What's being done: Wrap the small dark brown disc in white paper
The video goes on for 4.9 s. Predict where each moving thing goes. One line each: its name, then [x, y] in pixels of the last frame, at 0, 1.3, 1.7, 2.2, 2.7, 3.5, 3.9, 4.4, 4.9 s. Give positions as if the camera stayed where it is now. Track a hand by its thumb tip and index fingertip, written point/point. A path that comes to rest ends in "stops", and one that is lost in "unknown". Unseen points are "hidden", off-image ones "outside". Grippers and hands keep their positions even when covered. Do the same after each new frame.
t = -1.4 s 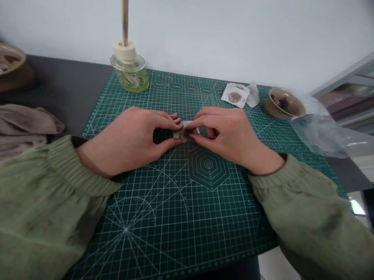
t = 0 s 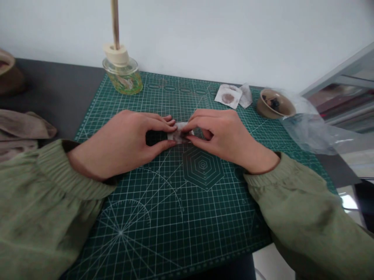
small dark brown disc: [183, 135] [184, 133] [188, 125] [184, 131] [184, 132] [184, 134] [181, 133] [182, 135] [180, 129]
left hand: [178, 141]/[182, 132] [179, 141]/[182, 132] [184, 137]/[186, 121] [181, 132]/[183, 132] [176, 138]/[181, 135] stops
right hand: [186, 134]/[177, 136] [183, 132]/[176, 134] [183, 134]/[188, 123] [180, 140]/[184, 128] [189, 133]/[182, 131] [187, 133]/[181, 134] [188, 134]/[180, 135] [187, 134]/[179, 136] [179, 132]/[176, 127]

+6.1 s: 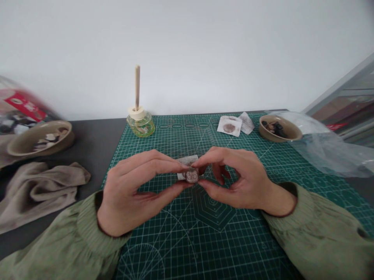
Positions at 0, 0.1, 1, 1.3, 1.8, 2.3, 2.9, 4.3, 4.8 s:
small dark brown disc: [192, 176] [192, 176] [201, 211] [201, 214] [194, 187] [195, 174] stops
left hand: [188, 176]/[186, 173] [188, 176]/[186, 173] [193, 227]/[193, 200] [192, 232]/[194, 202] [190, 188]/[190, 183] [201, 184]/[194, 172] [204, 187]/[201, 169] [199, 182]/[189, 170] [196, 182]/[192, 174]
right hand: [196, 180]/[193, 171] [196, 180]/[192, 172] [192, 206]/[197, 194] [195, 205]/[197, 198] [199, 182]/[198, 180] [197, 177]/[195, 173] [199, 173]/[194, 172] [198, 173]/[196, 168] [197, 177]/[196, 170]

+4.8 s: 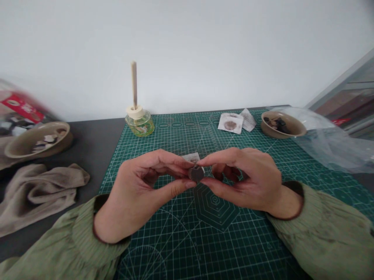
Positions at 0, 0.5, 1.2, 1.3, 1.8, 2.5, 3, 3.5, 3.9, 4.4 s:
small dark brown disc: [196, 173] [197, 175] [194, 169] [194, 165] [193, 165] [194, 166] [197, 166] [196, 167] [196, 168] [193, 169]
left hand: [197, 181]/[192, 174] [193, 182]/[191, 174] [192, 174]/[189, 171] [189, 172]/[189, 166] [188, 176]/[196, 167] [187, 177]/[196, 171] [187, 175]/[196, 168] stops
right hand: [198, 176]/[197, 169] [197, 176]/[195, 167] [193, 173]/[192, 168] [196, 168]/[192, 164] [198, 165]/[190, 166] stops

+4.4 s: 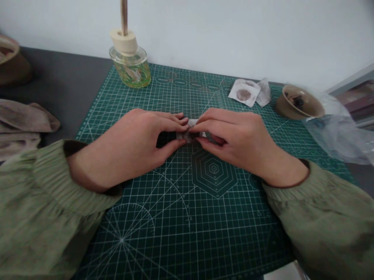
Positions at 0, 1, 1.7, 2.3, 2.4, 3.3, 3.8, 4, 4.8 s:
small dark brown disc: [193, 135] [189, 135] [191, 136] [205, 124] [204, 124] [209, 139] [213, 141] [219, 152] [213, 153]
left hand: [185, 140]/[195, 133] [186, 141]/[195, 136] [185, 141]/[196, 136] [196, 134]/[200, 122] [196, 132]/[199, 123] [197, 138]/[205, 131] [216, 150]/[210, 135] [213, 153]/[211, 148] [209, 163]/[205, 146]
right hand: [202, 134]/[189, 136] [202, 134]/[189, 135] [202, 135]/[190, 137] [194, 143]/[194, 125] [194, 149]/[197, 125] [196, 169]/[202, 133] [200, 168]/[208, 136] [213, 188]/[211, 142] [204, 190]/[210, 146]

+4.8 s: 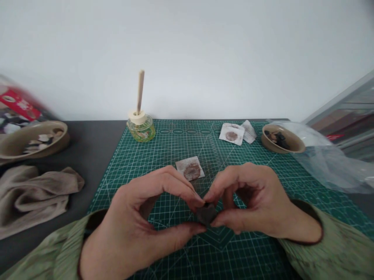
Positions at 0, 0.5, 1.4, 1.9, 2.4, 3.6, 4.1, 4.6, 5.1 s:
small dark brown disc: [206, 214] [205, 211] [203, 208] [198, 199] [198, 198] [198, 193] stops
left hand: [205, 220]/[198, 213] [203, 214]/[197, 211] [196, 205]/[201, 209] [191, 197]/[199, 197] [191, 197]/[199, 198] [190, 196]/[193, 192] [191, 193]/[191, 188] [188, 193]/[194, 190] [190, 190]/[194, 188]
right hand: [203, 252]/[203, 210] [209, 256]/[205, 202] [200, 251]/[199, 205] [195, 232]/[191, 195] [197, 227]/[193, 192] [198, 206]/[195, 182] [197, 215]/[200, 188] [197, 214]/[200, 188] [195, 206]/[197, 186]

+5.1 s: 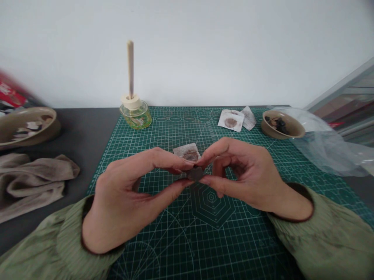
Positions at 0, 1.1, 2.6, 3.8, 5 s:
small dark brown disc: [196, 173] [195, 174] [196, 172] [193, 168] [191, 160]
right hand: [191, 189]/[194, 169] [190, 180]/[195, 171] [195, 174]/[197, 168] [189, 179]/[190, 162] [192, 160]/[189, 161]

